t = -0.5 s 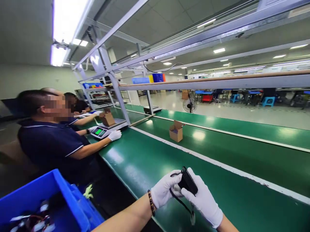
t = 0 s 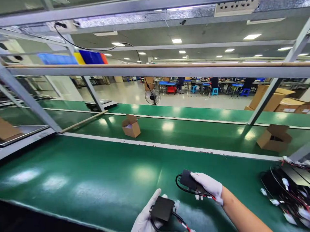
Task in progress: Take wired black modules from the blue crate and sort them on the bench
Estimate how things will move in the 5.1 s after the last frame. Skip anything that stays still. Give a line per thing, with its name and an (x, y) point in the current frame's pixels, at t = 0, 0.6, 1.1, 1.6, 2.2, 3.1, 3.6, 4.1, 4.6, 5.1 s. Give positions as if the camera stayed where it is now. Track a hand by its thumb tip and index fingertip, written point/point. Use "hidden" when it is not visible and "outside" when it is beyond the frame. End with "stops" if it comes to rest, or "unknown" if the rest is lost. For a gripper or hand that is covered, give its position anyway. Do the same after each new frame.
black wired module: (162, 210) (165, 206) (169, 208) (172, 201) (176, 202) (175, 201) (177, 202) (180, 203) (183, 204) (183, 209)
left hand: (157, 208)/(158, 194) (161, 209)/(165, 194) (165, 210)/(171, 194) (170, 199)/(170, 188) (175, 208)/(172, 183) (170, 202)/(172, 184) unknown
right hand: (189, 173)/(188, 183) (190, 184)/(196, 185) (208, 195)/(205, 187) (196, 191)/(195, 199) (198, 189)/(194, 189) (204, 187)/(201, 193) (208, 193)/(205, 193) (209, 194)/(206, 194) (193, 205)/(186, 202) (192, 205)/(188, 192)

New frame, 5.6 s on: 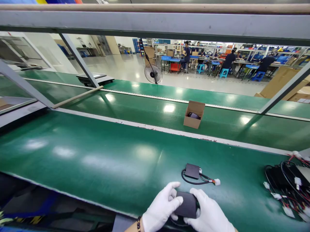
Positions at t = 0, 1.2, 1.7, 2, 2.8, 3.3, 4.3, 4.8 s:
black wired module: (185, 205) hidden hidden hidden (193, 166) stops
black wired module: hidden hidden hidden hidden (85, 208) (95, 209) (150, 201) (159, 197)

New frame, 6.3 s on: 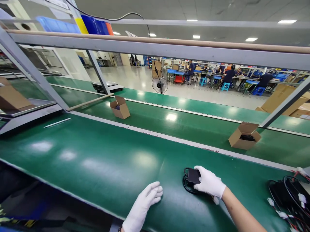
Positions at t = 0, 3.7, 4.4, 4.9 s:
black wired module: hidden outside (149, 161) (150, 159)
black wired module: hidden outside (146, 164) (147, 163)
black wired module: hidden outside (144, 168) hidden
left hand: (157, 186)/(159, 184) outside (147, 154)/(150, 155) (141, 155)/(149, 157)
right hand: (197, 187)/(194, 171) (84, 190)/(97, 178) (149, 164)/(150, 162) (147, 165)/(150, 163)

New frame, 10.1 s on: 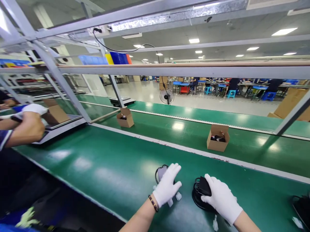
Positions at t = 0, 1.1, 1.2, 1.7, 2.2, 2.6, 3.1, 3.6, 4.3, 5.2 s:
black wired module: (163, 174) (161, 187) (161, 189) (159, 203) (160, 206) (160, 202) (165, 206) (168, 204) (203, 192) (213, 171)
left hand: (178, 185)/(179, 167) (157, 184)/(162, 176) (156, 187)/(161, 177) (151, 209)/(154, 185) (146, 219)/(149, 226) (151, 212)/(151, 219) (161, 205)/(160, 187) (164, 195)/(162, 187) (176, 197)/(177, 189) (185, 193)/(185, 182)
right hand: (206, 195)/(204, 177) (178, 192)/(169, 176) (176, 193)/(169, 175) (181, 188)/(179, 193) (184, 196)/(178, 197) (190, 193)/(185, 183) (196, 177)/(190, 174) (198, 176)/(192, 176) (205, 204)/(200, 179) (214, 173)/(211, 170)

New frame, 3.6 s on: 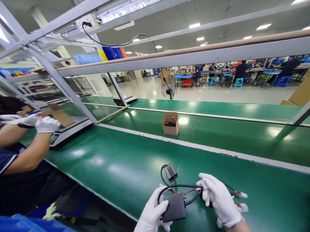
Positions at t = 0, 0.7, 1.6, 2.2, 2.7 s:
black wired module: (173, 208) (211, 194) (222, 172) (220, 177) (213, 184)
left hand: (168, 198)/(167, 187) (182, 200)/(183, 189) (192, 194)/(191, 182) (244, 228)/(238, 211) outside/(237, 231)
right hand: (205, 177)/(198, 176) (214, 206)/(207, 180) (222, 174)/(219, 169) (219, 184)/(218, 174) (214, 197)/(211, 176)

